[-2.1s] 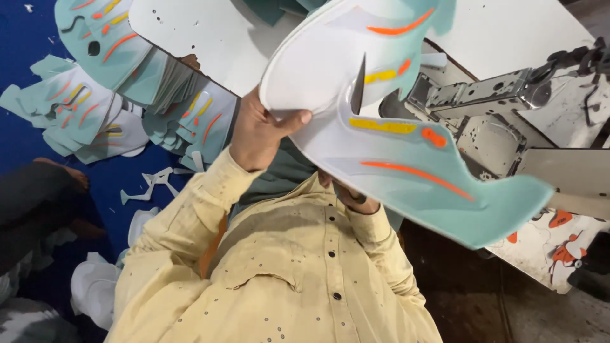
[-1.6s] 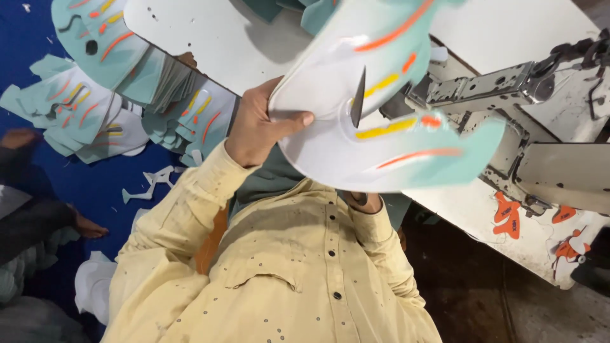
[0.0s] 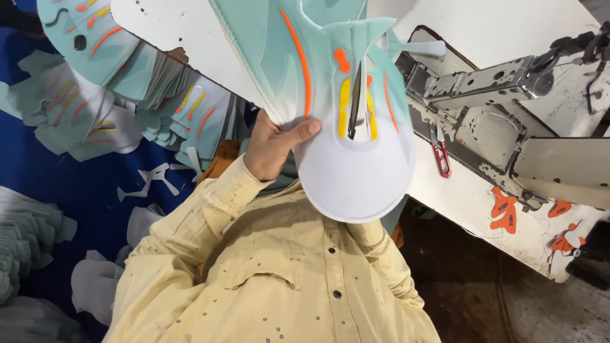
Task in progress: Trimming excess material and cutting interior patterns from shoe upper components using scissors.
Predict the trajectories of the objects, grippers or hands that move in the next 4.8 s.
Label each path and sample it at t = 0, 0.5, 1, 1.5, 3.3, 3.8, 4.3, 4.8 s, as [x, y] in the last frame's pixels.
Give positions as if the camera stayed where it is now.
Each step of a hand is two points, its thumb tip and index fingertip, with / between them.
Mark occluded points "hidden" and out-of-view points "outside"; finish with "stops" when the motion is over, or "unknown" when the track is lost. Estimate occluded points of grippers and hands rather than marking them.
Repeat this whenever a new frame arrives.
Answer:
black scissors: [354, 119] [359, 134] [358, 137] [356, 131] [360, 128] [352, 113] [356, 118] [356, 134]
teal and white shoe upper: [351, 110] [349, 129] [345, 145] [330, 145] [39, 102] stops
teal and white shoe upper: hidden hidden hidden hidden hidden [297, 27] [323, 54] [337, 67]
left hand: [315, 126]/[315, 103] [319, 147]/[323, 128] [311, 147]/[318, 122] [296, 131]/[306, 114] unknown
right hand: [369, 181]/[363, 161] [366, 168]/[355, 146] [363, 170]/[352, 152] [368, 156]/[361, 143] [342, 158]/[336, 162] [329, 178]/[325, 165] [334, 171]/[330, 158] [338, 173]/[333, 160]

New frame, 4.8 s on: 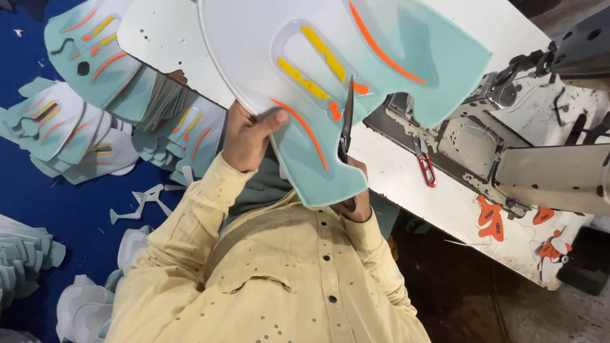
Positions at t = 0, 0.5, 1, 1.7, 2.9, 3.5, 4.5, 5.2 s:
black scissors: [345, 141] [347, 144] [351, 146] [348, 147] [337, 152] [347, 113] [336, 106] [333, 123]
teal and white shoe upper: [324, 76] [338, 84] [346, 88] [347, 96] [330, 118] [332, 115] [342, 112] [346, 111]
left hand: [284, 116]/[285, 98] [286, 102]/[285, 75] [293, 99]/[290, 64] [297, 104]/[301, 65] [304, 100]/[301, 62] [298, 98]/[302, 67] [277, 106]/[278, 81] [288, 112]/[291, 84]
right hand: [329, 179]/[325, 167] [335, 179]/[335, 176] [338, 180]/[336, 175] [335, 177]/[337, 180] [322, 179]/[321, 175] [332, 169]/[341, 146] [321, 172]/[319, 168] [328, 181]/[327, 164]

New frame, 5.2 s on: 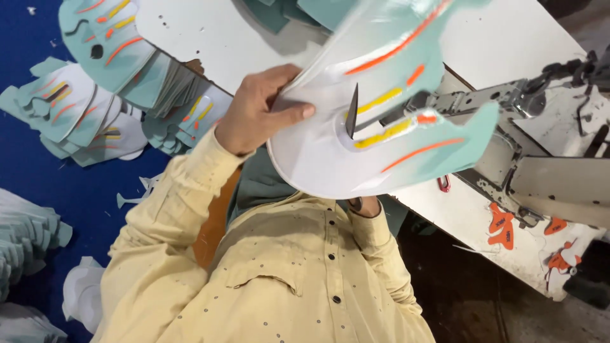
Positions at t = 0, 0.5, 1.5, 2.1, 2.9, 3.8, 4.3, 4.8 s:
black scissors: [351, 122] [351, 113] [360, 133] [360, 136] [362, 120] [357, 135] [378, 143] [368, 141]
teal and white shoe upper: [372, 114] [366, 93] [362, 117] [358, 126] [347, 144] outside [77, 82] [77, 82]
left hand: [313, 112]/[316, 83] [319, 113]/[317, 93] [328, 129]/[329, 115] [325, 137]/[331, 126] [309, 130]/[320, 113] [40, 67]/outside unknown
right hand: [341, 181]/[341, 163] [347, 178]/[348, 161] [369, 190]/[371, 173] [373, 190]/[375, 173] [364, 166]/[369, 148] [340, 157]/[339, 165] [356, 165]/[351, 173] [349, 166]/[344, 171]

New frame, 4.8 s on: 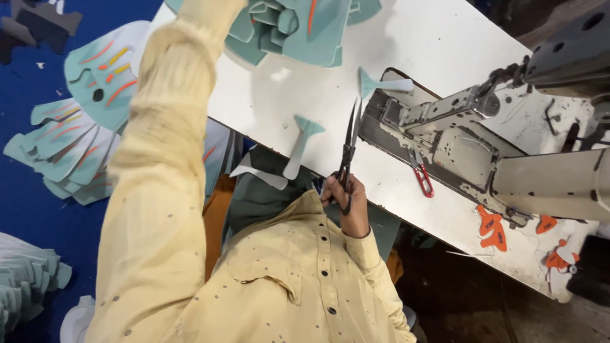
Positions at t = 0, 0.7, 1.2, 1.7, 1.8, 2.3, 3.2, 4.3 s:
black scissors: [348, 154] [338, 153] [343, 154] [336, 164] [343, 172] [340, 166] [333, 160] [341, 155]
teal and white shoe upper: [291, 19] [305, 90] [311, 97] [316, 102] [329, 115] [333, 113] [330, 120] [331, 134]
left hand: [268, 9]/outside [277, 131]/[274, 117] [283, 138]/[283, 123] [279, 127]/[277, 117] [288, 134]/[287, 128] [287, 122]/[284, 117] [290, 117]/[290, 99] [296, 110]/[296, 91]
right hand: [332, 179]/[329, 185] [321, 211]/[319, 195] [324, 185]/[311, 174] [326, 199]/[328, 195] [328, 193]/[324, 180] [333, 197]/[337, 199] [322, 188]/[328, 198] [325, 196]/[324, 180]

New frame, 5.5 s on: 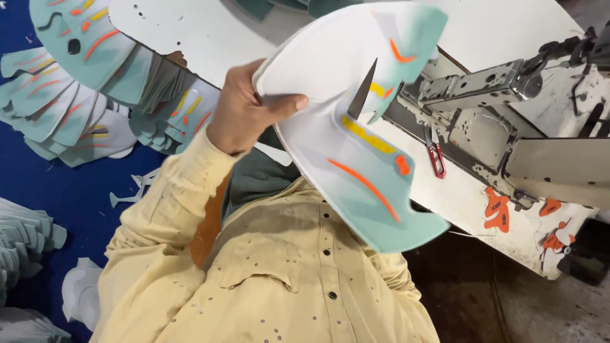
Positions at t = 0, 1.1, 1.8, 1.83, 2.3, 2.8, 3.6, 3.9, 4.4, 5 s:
black scissors: [357, 103] [351, 116] [356, 100] [355, 101] [356, 113] [354, 133] [357, 132] [354, 121] [355, 130] [339, 119]
teal and white shoe upper: [357, 119] [375, 115] [359, 87] [356, 86] [352, 99] [349, 117] [353, 136] [341, 133] [335, 142] outside
left hand: [308, 107]/[308, 81] [316, 123]/[315, 97] [319, 119]/[318, 103] [317, 115]/[317, 101] [321, 115]/[318, 96] [321, 131]/[320, 110] [321, 140]/[324, 120] [303, 126]/[314, 109] [303, 133]/[312, 114] outside
right hand: [333, 163]/[342, 141] [347, 184]/[352, 168] [349, 189]/[353, 175] [349, 189]/[353, 174] [350, 189]/[354, 176] [350, 186]/[353, 173] [353, 181]/[355, 170] [358, 181]/[359, 171] [363, 155]/[364, 145] [323, 148]/[326, 157]

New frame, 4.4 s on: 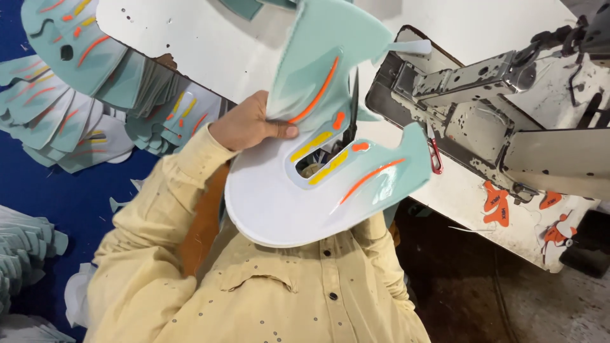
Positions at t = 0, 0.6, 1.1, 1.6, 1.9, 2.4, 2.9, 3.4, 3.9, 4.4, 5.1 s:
black scissors: [351, 129] [333, 119] [346, 127] [351, 126] [343, 140] [343, 114] [347, 125] [343, 133] [345, 141] [345, 145] [340, 151]
teal and white shoe upper: [326, 143] outside [18, 95] stops
teal and white shoe upper: hidden hidden outside outside [265, 19] [305, 50] [314, 55] [318, 64] [330, 77] [341, 88] [340, 103]
left hand: [297, 134]/[306, 115] outside unknown
right hand: [359, 154]/[360, 143] [318, 148]/[321, 157] [330, 152]/[330, 160] [333, 154]/[331, 161] [326, 164]/[320, 163] [318, 180]/[319, 160] [306, 158]/[304, 138] [319, 159]/[314, 146] [332, 172]/[332, 169] [332, 180]/[335, 179] [327, 177]/[327, 173]

